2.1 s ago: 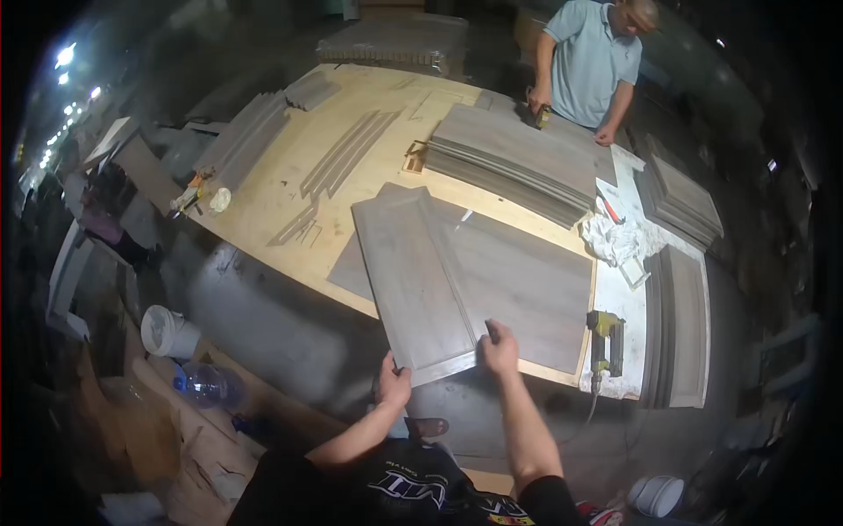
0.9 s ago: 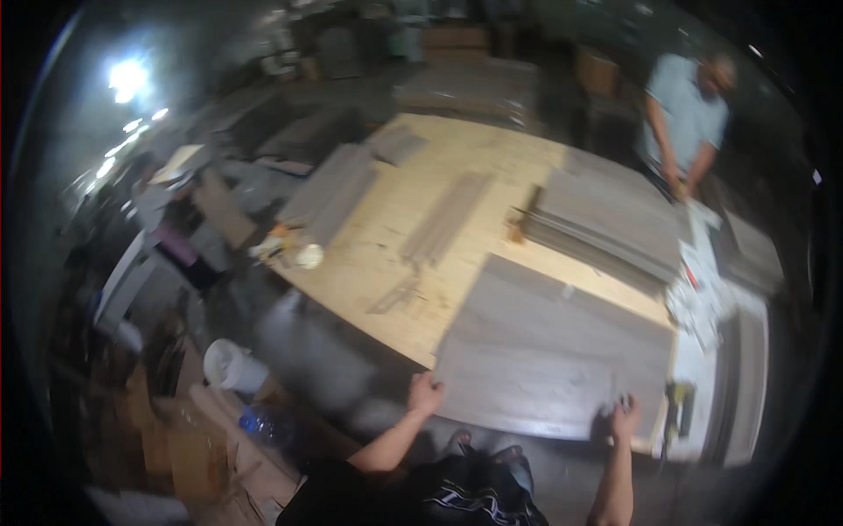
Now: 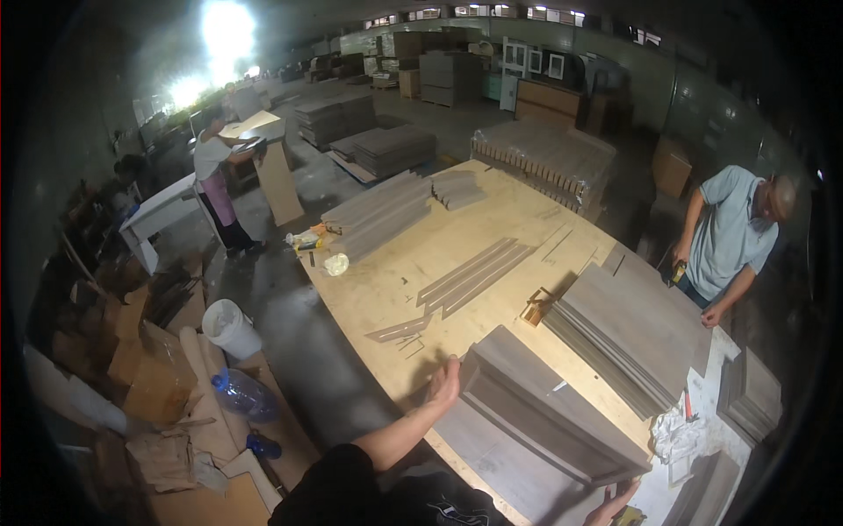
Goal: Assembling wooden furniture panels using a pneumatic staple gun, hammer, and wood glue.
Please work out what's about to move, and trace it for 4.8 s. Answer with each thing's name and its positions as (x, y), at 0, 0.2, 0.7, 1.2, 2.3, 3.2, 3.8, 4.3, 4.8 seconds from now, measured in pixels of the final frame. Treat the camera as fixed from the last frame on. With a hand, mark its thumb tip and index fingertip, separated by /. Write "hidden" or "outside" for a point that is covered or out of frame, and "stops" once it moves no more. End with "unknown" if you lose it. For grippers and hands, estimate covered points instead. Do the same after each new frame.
grey wooden cabinet door panel: (547, 431) (543, 439) (539, 432) (537, 444) (522, 453) (519, 451) (515, 454) (515, 453) (527, 439)
left hand: (453, 358)/(453, 365) (457, 363)/(456, 373) (459, 359)/(457, 362) (442, 359)/(442, 369) (433, 413)/(445, 397) (429, 410)/(443, 392) (442, 377)/(437, 376) (447, 388)/(441, 375) (538, 414)/(540, 409)
right hand: (641, 482)/(640, 472) (643, 481)/(641, 475) (642, 488)/(624, 502) (634, 497)/(626, 503) outside/(564, 520) (555, 524)/(564, 521) (575, 506)/(576, 507) (577, 513)/(578, 514) (555, 423)/(557, 419)

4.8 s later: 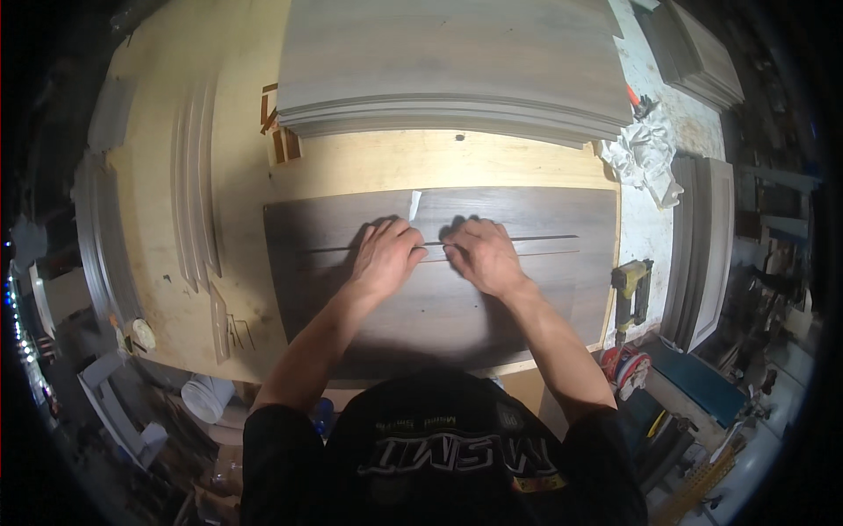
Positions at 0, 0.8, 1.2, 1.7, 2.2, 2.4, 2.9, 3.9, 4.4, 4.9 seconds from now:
grey wooden cabinet door panel: (439, 302) (442, 291) (442, 287) (445, 288) (449, 286) (440, 273) (439, 270) (455, 303) (449, 294) (449, 294)
yellow pneumatic staple gun: (631, 289) (631, 289) (631, 289) (631, 289) (631, 289) (631, 289) (631, 289) (623, 282) (590, 344) (589, 342)
left hand: (419, 256)/(417, 245) (309, 291)/(302, 285) (329, 353)/(311, 334) (326, 344)/(311, 326) (317, 334)/(300, 314) (297, 305)/(294, 307) (292, 295)/(292, 302) (533, 328)/(542, 307) (538, 329)/(547, 307) (540, 330)/(549, 308)
right hand: (452, 252)/(451, 242) (569, 265)/(579, 246) (560, 342)/(565, 325) (563, 329)/(567, 314) (560, 323)/(569, 300) (560, 300)/(563, 289) (560, 293)/(560, 288) (624, 292)/(645, 259) (585, 359)/(584, 327) (582, 358)/(581, 327)

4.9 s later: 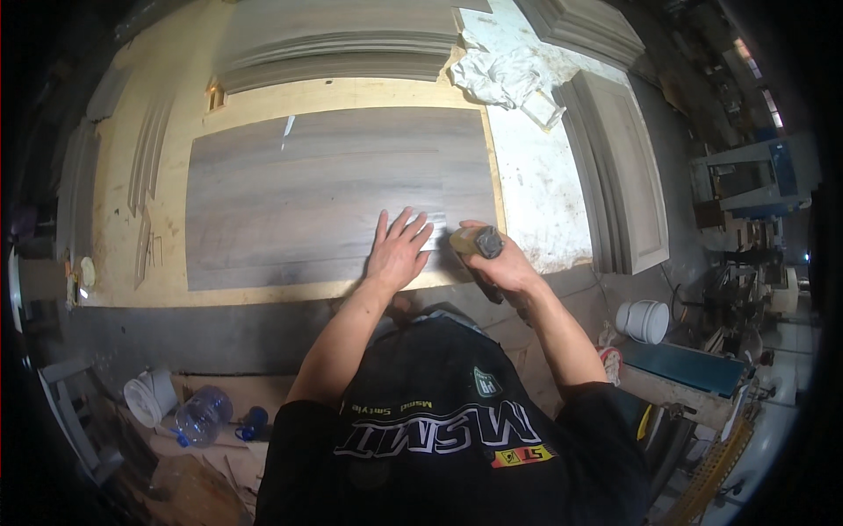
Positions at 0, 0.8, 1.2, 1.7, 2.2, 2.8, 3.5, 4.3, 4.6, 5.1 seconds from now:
grey wooden cabinet door panel: (320, 206) (318, 209) (317, 211) (287, 216) (253, 218) (249, 218) (247, 215) (254, 208) (270, 207) (261, 205)
yellow pneumatic staple gun: (478, 250) (474, 254) (502, 286) (331, 265) (221, 259) (219, 256) (214, 248) (231, 222) (242, 188) (219, 158)
right hand: (467, 261)/(463, 233) (462, 267)/(460, 233) (497, 294)/(493, 251) (317, 285)/(309, 240) (214, 279)/(209, 249) (210, 276)/(208, 247) (207, 268)/(201, 238) (221, 243)/(221, 207) (226, 205)/(235, 173) (205, 173)/(213, 153)

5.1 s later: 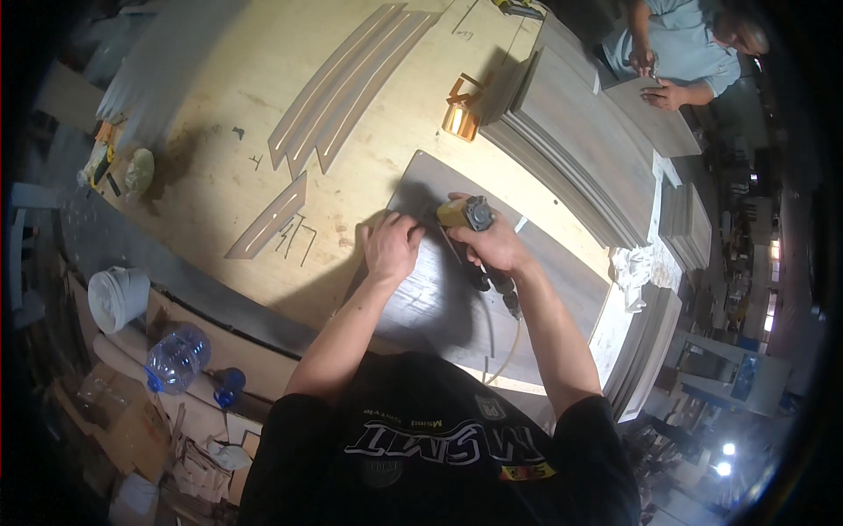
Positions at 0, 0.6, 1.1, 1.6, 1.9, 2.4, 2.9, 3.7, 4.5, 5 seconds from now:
grey wooden cabinet door panel: (470, 289) (470, 289) (467, 293) (465, 292) (465, 288) (486, 311) (475, 306) (486, 307) stops
yellow pneumatic staple gun: (468, 224) (465, 219) (474, 220) (473, 215) (490, 239) (514, 382) (567, 377) (599, 314) (594, 323) (598, 322)
left hand: (419, 230)/(413, 230) (420, 231)/(415, 231) (420, 230)/(415, 230) (420, 230)/(415, 228) (417, 230)/(412, 227) (416, 334)/(431, 306) (397, 327)/(414, 303) (436, 346)/(458, 325) stops
right hand: (453, 236)/(452, 202) (449, 233)/(448, 200) (459, 231)/(459, 198) (457, 224)/(457, 194) (474, 250)/(481, 212) (499, 394)/(515, 361) (560, 383)/(571, 358) (596, 321)/(595, 299) (591, 332)/(592, 309) (594, 329)/(595, 307)

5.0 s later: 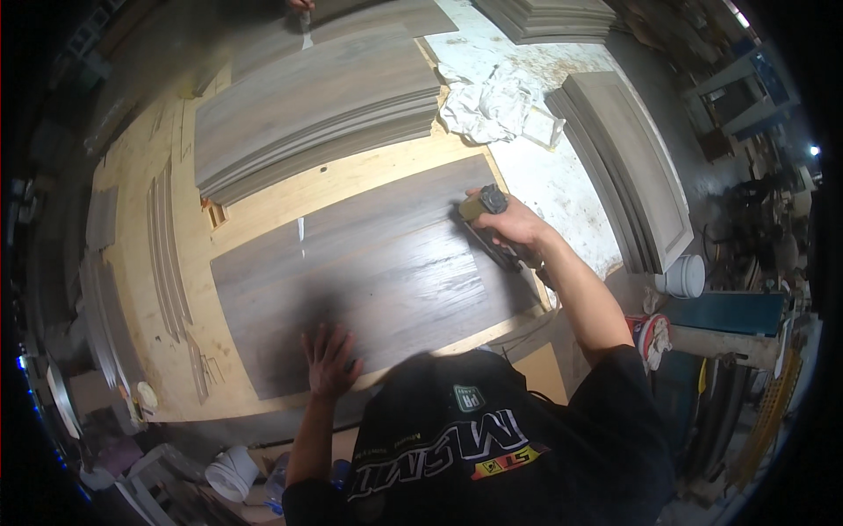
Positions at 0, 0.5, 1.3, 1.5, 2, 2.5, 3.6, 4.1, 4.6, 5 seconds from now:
grey wooden cabinet door panel: (364, 300) (363, 300) (364, 299) (365, 300) (369, 296) (374, 299) (313, 318) (312, 313) (349, 305) (362, 305)
yellow pneumatic staple gun: (483, 210) (481, 209) (508, 242) (507, 249) (496, 259) (510, 270) (261, 335) (260, 339) (390, 376) (403, 373)
left hand: (356, 361)/(350, 337) (356, 361)/(350, 337) (373, 357)/(366, 330) (386, 351)/(380, 323) (387, 350)/(382, 322) (387, 350)/(380, 323) (279, 344)/(273, 343) (278, 346)/(271, 342) (360, 362)/(353, 330) (371, 359)/(368, 322)
right hand: (479, 225)/(468, 198) (475, 223)/(466, 197) (501, 256)/(493, 223) (502, 264)/(494, 229) (493, 275)/(482, 242) (499, 285)/(494, 245) (259, 354)/(251, 325) (257, 358)/(253, 324) (380, 391)/(381, 348) (389, 387)/(393, 345)

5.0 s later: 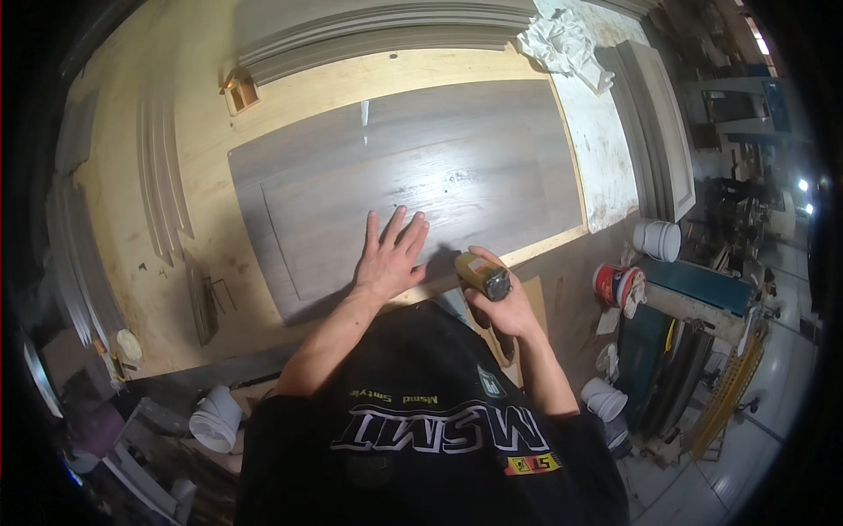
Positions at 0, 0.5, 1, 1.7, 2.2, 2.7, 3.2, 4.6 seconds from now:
grey wooden cabinet door panel: (416, 206) (418, 205) (416, 208) (413, 220) (410, 220) (413, 226) (416, 223) (399, 241)
yellow pneumatic staple gun: (483, 277) (476, 269) (502, 233) (446, 185) (435, 182) (435, 180) (548, 165) (572, 161)
left hand: (421, 268)/(424, 225) (420, 270)/(424, 227) (398, 162)/(384, 141) (405, 200)/(397, 175) (403, 198)/(393, 178) (401, 198)/(392, 177) (326, 233)/(296, 207) (226, 295)/(233, 292)
right hand: (468, 293)/(471, 247) (463, 285)/(464, 239) (488, 252)/(489, 207) (439, 215)/(433, 162) (430, 210)/(423, 160) (427, 206)/(424, 160) (537, 181)/(546, 144) (607, 199)/(596, 198)

